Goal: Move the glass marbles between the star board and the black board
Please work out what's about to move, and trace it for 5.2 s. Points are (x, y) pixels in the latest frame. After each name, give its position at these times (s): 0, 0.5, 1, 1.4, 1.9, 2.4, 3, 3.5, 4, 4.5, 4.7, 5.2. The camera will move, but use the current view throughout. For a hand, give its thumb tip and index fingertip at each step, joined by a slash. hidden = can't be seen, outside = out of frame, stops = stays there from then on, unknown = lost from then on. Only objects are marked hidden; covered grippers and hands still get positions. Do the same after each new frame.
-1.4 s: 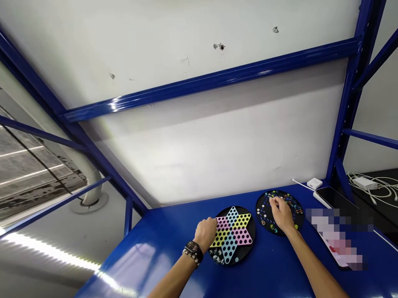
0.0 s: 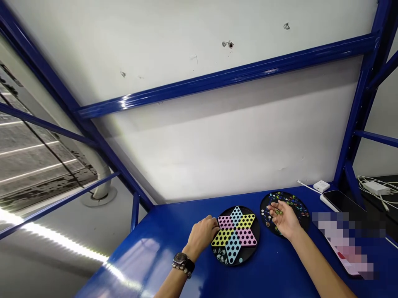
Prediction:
bunch of clear glass marbles: (278, 213) (271, 220) hidden hidden hidden hidden hidden hidden hidden hidden hidden hidden
left hand: (216, 226)/(217, 228) (253, 214)/(257, 212) (213, 227)/(216, 228) (240, 214)/(242, 215) (243, 218)/(247, 219) (221, 250)/(223, 249) (217, 254)/(223, 258) (216, 255)/(224, 256) (215, 255)/(222, 257) stops
right hand: (276, 200)/(273, 204) (264, 205)/(264, 212) (285, 195)/(279, 201) (284, 194)/(278, 202) (284, 194)/(278, 201) (279, 197)/(276, 204) (279, 197)/(278, 208) (278, 198)/(277, 209) (276, 199)/(273, 206) (274, 200)/(271, 208) (273, 200)/(271, 209) (272, 201)/(272, 212)

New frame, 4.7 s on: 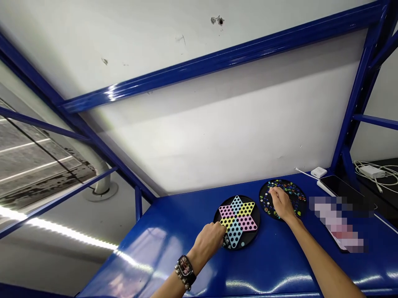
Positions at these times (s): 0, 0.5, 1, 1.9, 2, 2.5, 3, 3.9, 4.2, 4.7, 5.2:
left hand: (217, 237)/(221, 240) (217, 237)/(222, 238) (247, 204)/(250, 205) (222, 239)/(222, 238) (221, 238)/(222, 234) (223, 240)/(224, 238) (221, 235)/(224, 233) (218, 240)/(220, 237) (224, 241)/(226, 240) (215, 246)/(221, 242) (258, 209)/(263, 205)
right hand: (271, 187)/(269, 196) (270, 188)/(270, 199) (262, 190)/(256, 202) (276, 185)/(274, 193) (276, 185)/(275, 193) (275, 184)/(274, 193) (273, 185)/(271, 193) (280, 182)/(276, 186) (277, 184)/(274, 192) (271, 186)/(267, 194) (258, 193)/(255, 205)

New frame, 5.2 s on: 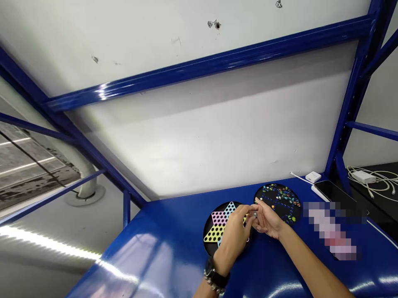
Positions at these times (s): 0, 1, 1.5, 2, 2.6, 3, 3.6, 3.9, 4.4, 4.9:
left hand: (253, 216)/(258, 211) (208, 218)/(209, 219) (210, 218)/(212, 219) stops
right hand: (253, 198)/(250, 212) (289, 199)/(285, 194) (289, 191)/(288, 191) (288, 189)/(287, 195) (282, 197)/(282, 201) (252, 209)/(256, 220) (243, 221)/(243, 222) (258, 207)/(257, 211) (287, 215)/(286, 213) (287, 208)/(286, 213)

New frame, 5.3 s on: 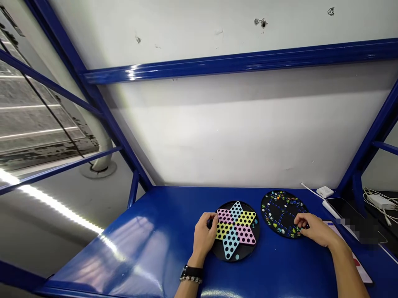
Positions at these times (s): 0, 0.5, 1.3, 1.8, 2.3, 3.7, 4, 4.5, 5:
right hand: (304, 232)/(296, 227) (260, 224)/(260, 229) (276, 228)/(273, 229) (262, 226)/(259, 227) (271, 203)/(267, 200) (287, 197)/(282, 194) (309, 205)/(304, 202) (306, 212)/(302, 209) (286, 213)/(281, 211)

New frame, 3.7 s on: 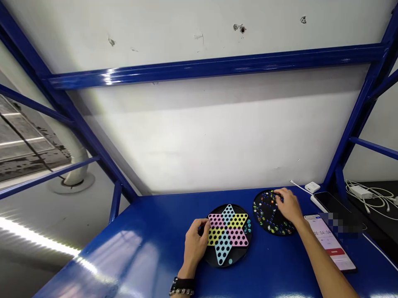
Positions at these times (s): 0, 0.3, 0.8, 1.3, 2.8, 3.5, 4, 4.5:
right hand: (278, 196)/(273, 193) (300, 201)/(294, 199) (296, 209)/(293, 206) (278, 211)/(273, 210) (249, 238)/(253, 240) (264, 217)/(258, 214) (262, 224)/(260, 224) (268, 211)/(264, 211)

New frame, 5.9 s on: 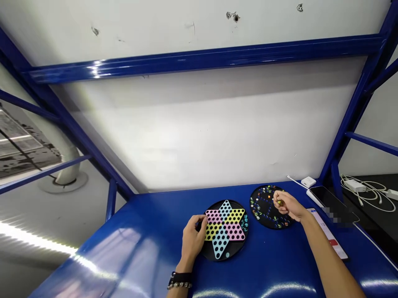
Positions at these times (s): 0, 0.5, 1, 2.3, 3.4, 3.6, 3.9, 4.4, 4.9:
bunch of yellow-green glass marbles: (280, 203) (285, 205) hidden hidden (233, 205) stops
right hand: (274, 198)/(277, 200) (279, 201)/(280, 201) (280, 229)/(283, 223) (233, 205)/(229, 207) (282, 189)/(281, 189) (279, 184)/(279, 185) (276, 180)/(273, 181) (267, 188)/(268, 185) (260, 191)/(260, 189)

